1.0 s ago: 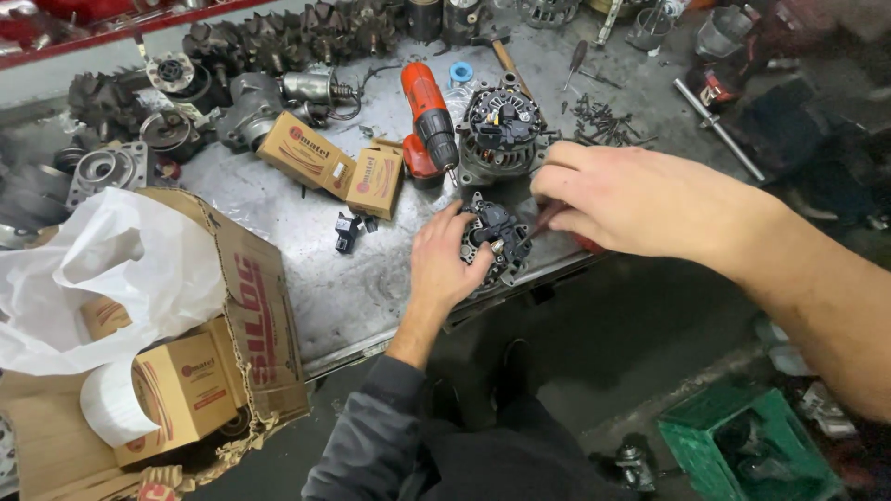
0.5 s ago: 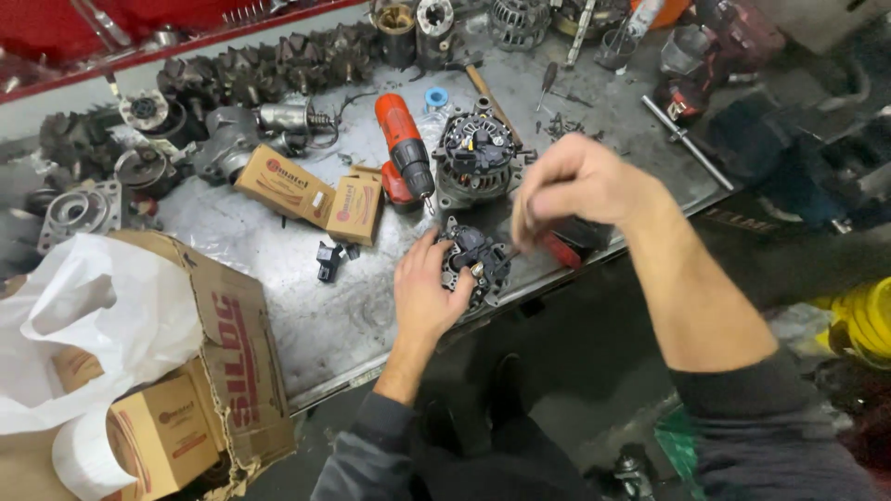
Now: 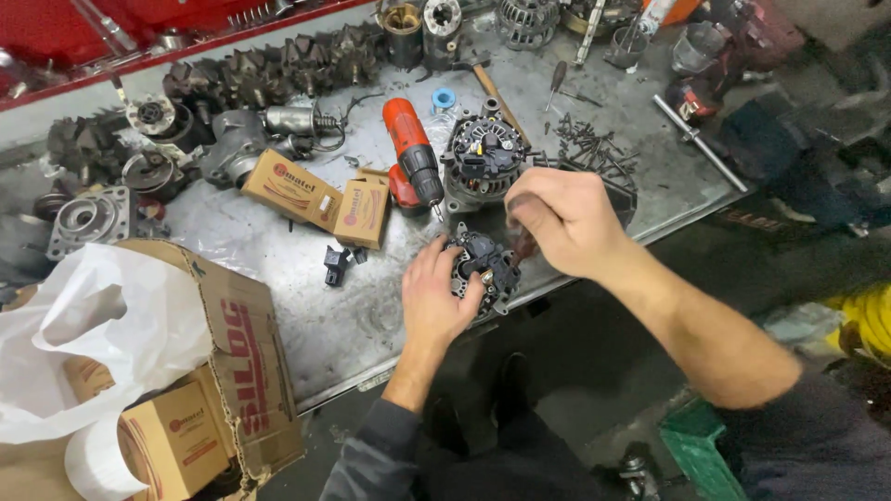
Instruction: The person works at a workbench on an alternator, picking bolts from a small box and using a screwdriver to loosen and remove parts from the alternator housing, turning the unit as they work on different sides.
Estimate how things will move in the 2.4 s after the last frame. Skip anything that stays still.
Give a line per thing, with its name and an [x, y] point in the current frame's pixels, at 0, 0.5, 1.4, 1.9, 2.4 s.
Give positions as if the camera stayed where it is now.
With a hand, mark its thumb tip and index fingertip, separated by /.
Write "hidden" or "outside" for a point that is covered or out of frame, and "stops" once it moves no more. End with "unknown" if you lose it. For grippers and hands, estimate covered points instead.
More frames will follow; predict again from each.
dark-handled screwdriver: [526, 230] [536, 229] [487, 191] [456, 176] [488, 175]
left hand: [477, 278]/[458, 250] [477, 273]/[452, 251] [470, 278]/[447, 232] [469, 282]/[448, 233] [471, 284]/[460, 232]
right hand: [527, 183]/[526, 217] [553, 185]/[541, 238] [524, 112]/[505, 161] [473, 148]/[444, 137] [493, 146]/[503, 186]

